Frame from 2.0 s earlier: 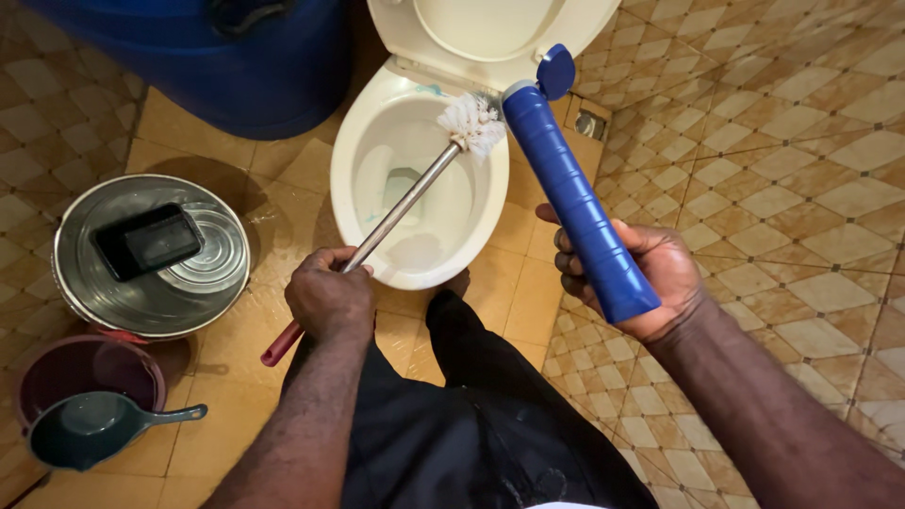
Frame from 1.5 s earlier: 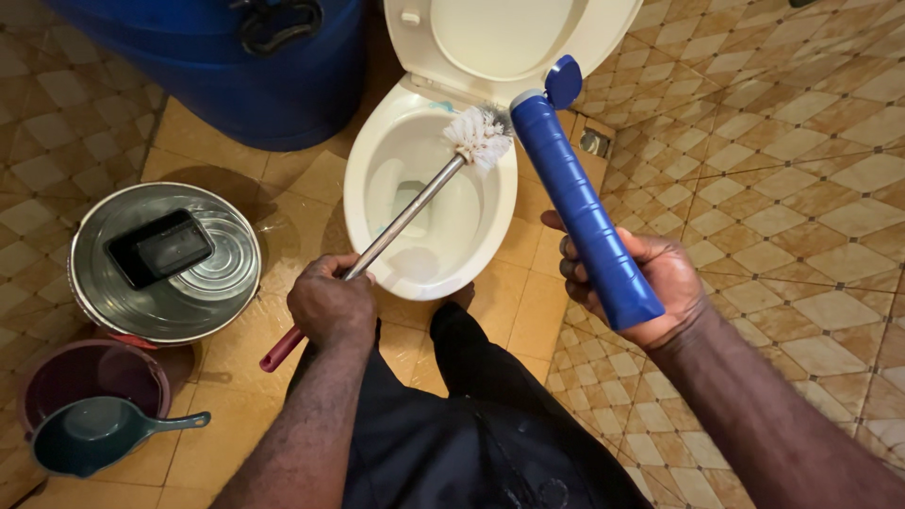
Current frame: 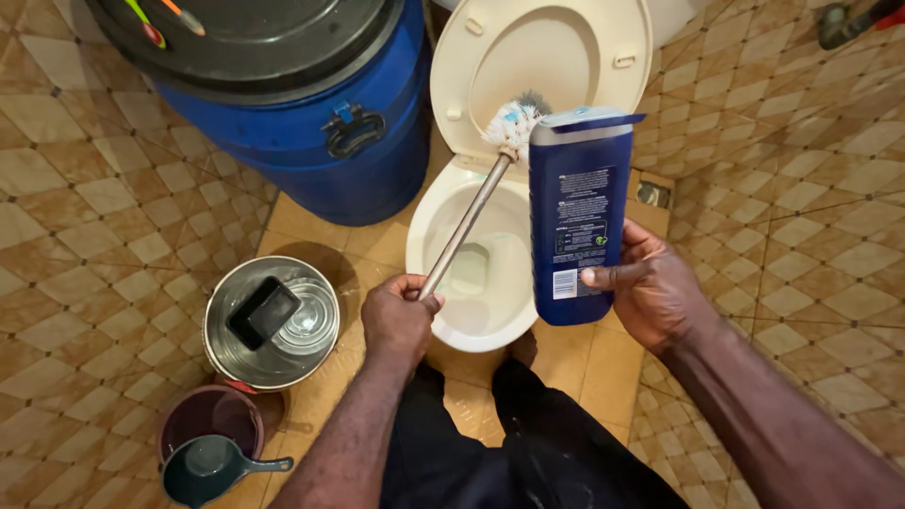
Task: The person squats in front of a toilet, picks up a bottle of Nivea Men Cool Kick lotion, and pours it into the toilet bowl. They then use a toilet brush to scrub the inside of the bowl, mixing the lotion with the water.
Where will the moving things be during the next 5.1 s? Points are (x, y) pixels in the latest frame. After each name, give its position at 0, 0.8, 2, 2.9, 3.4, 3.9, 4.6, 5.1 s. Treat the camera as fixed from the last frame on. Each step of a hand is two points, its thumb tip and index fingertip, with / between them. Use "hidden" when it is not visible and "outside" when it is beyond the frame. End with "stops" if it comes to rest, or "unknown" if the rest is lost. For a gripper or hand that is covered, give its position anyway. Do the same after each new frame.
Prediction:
blue Nivea Men bottle: (578, 219) (593, 216) (574, 236) (541, 267) (545, 257) (547, 271) (560, 277) (546, 276)
toilet brush with metal shaft and red grip: (450, 252) (497, 201) (511, 201) (482, 228) (477, 224) (488, 230) (499, 232) (484, 228)
left hand: (442, 298)/(433, 286) (544, 292)/(507, 249) (539, 292)/(516, 266) (508, 315)/(487, 288) (505, 311)/(486, 285) (507, 320)/(490, 292) (514, 324)/(498, 294) (505, 325)/(491, 296)
right hand: (582, 275)/(577, 221) (588, 270)/(586, 220) (615, 229)/(621, 122) (636, 238)/(612, 178) (628, 182)/(594, 164) (617, 192)/(587, 194) (613, 198)/(594, 212) (623, 199)/(614, 193)

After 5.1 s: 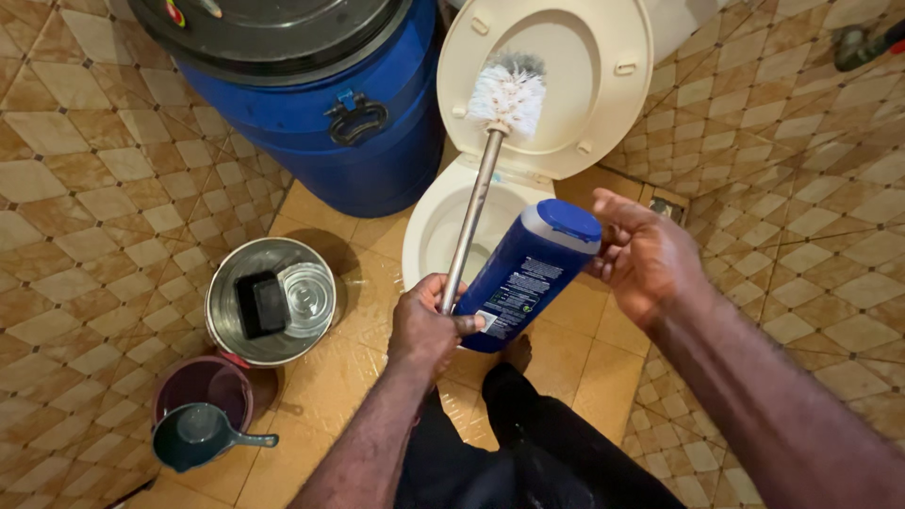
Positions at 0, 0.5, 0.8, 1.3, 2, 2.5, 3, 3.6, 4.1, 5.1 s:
blue Nivea Men bottle: (526, 277) (517, 297) (512, 295) (518, 296) (549, 260) (644, 201) (683, 163) (648, 184) (561, 264) (485, 328)
toilet brush with metal shaft and red grip: (470, 226) (463, 253) (460, 250) (472, 242) (484, 222) (497, 209) (499, 233) (470, 247) (442, 306) (452, 409)
left hand: (482, 321)/(472, 293) (470, 339)/(460, 311) (469, 335)/(461, 305) (470, 333)/(462, 304) (504, 306)/(492, 277) (515, 264)/(510, 260) (504, 270)/(508, 282) (461, 286)/(473, 282) (441, 329)/(450, 325) (457, 411)/(465, 406)
right hand: (602, 206)/(597, 200) (573, 232)/(548, 232) (581, 196)/(555, 204) (560, 221)/(544, 220) (551, 261)/(553, 231) (654, 194)/(662, 168) (695, 153)/(704, 128) (657, 175)/(666, 148) (559, 261)/(572, 233) (484, 339)/(481, 312)

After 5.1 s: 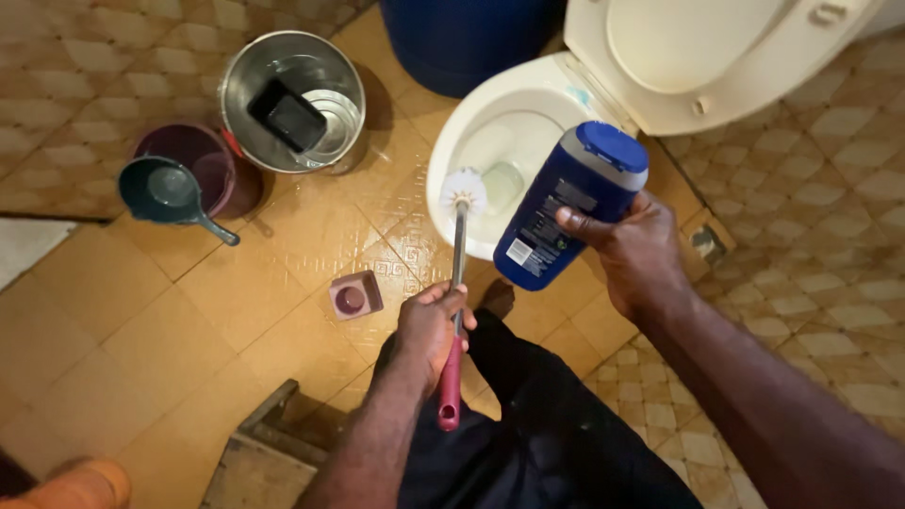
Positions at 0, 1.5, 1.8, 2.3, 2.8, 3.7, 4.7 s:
blue Nivea Men bottle: (568, 206) (471, 212) (539, 193) (579, 197) (567, 186) (571, 185) (852, 62)
toilet brush with metal shaft and red grip: (458, 283) (431, 304) (461, 274) (493, 240) (492, 216) (507, 176) hidden
left hand: (464, 286)/(470, 289) (436, 317)/(434, 302) (469, 282)/(472, 277) (501, 240)/(497, 236) (495, 213)/(497, 211) (523, 204)/(519, 181) (742, 110)/(761, 64)
right hand: (563, 215)/(573, 189) (471, 223)/(475, 201) (536, 205)/(547, 180) (570, 207)/(583, 184) (557, 196)/(571, 178) (561, 191)/(576, 174) outside

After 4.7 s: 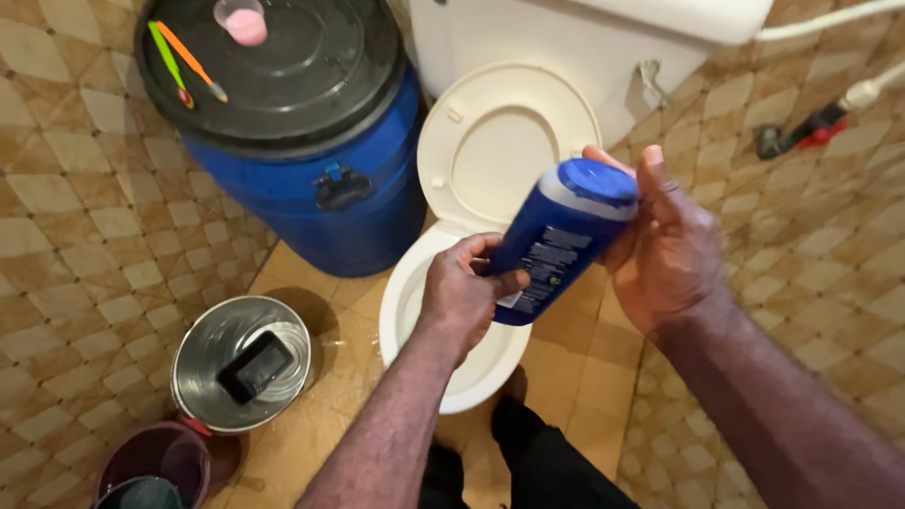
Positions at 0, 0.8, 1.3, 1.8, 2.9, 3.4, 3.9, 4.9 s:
blue Nivea Men bottle: (559, 240) (646, 85) outside outside outside outside outside outside
left hand: (527, 281)/(520, 245) (654, 89)/(644, 60) outside outside outside outside outside outside
right hand: (654, 151)/(586, 153) outside outside outside outside outside outside outside

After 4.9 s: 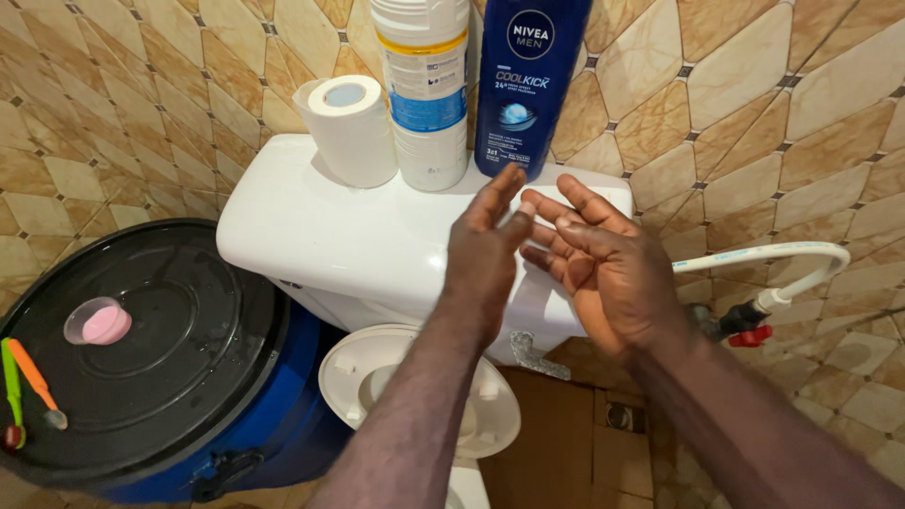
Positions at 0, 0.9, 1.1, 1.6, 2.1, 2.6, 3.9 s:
left hand: (533, 199)/(517, 159) outside/(359, 451) outside outside outside outside outside
right hand: (567, 214)/(558, 174) outside/(432, 465) outside outside outside outside outside

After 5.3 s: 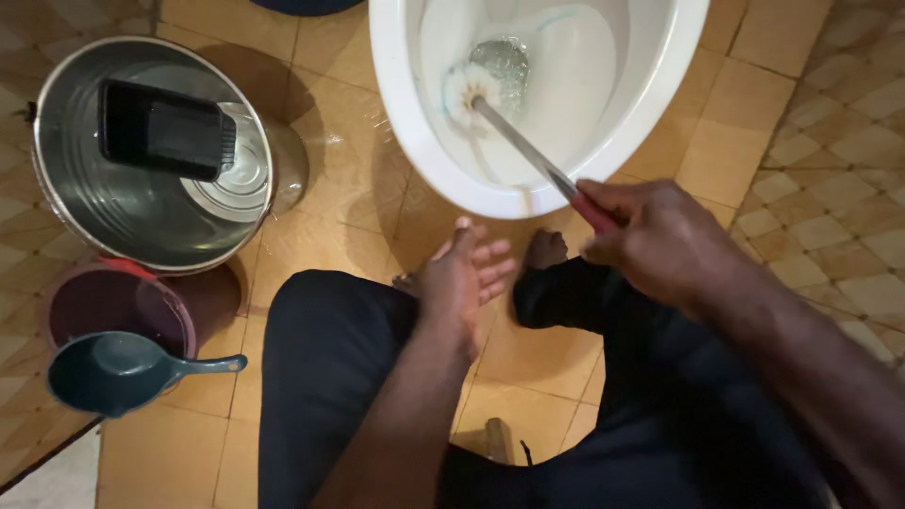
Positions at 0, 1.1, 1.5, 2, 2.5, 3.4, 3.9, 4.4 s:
toilet brush with metal shaft and red grip: (534, 158) (573, 203) (559, 186) (550, 138) (578, 197) (572, 182) (558, 249) (583, 295)
left hand: (469, 224)/(484, 227) (563, 230)/(564, 211) (560, 217)/(556, 205) (558, 213)/(557, 213) (565, 207)/(566, 205) (573, 273)/(569, 252) (540, 322)/(546, 296) (525, 403)/(530, 367)
right hand: (582, 243)/(581, 192) (622, 269)/(610, 259) (586, 196)/(580, 192) (614, 211)/(594, 189) (625, 260)/(603, 245) (640, 288)/(619, 261) (618, 323)/(621, 322) (622, 394)/(615, 393)

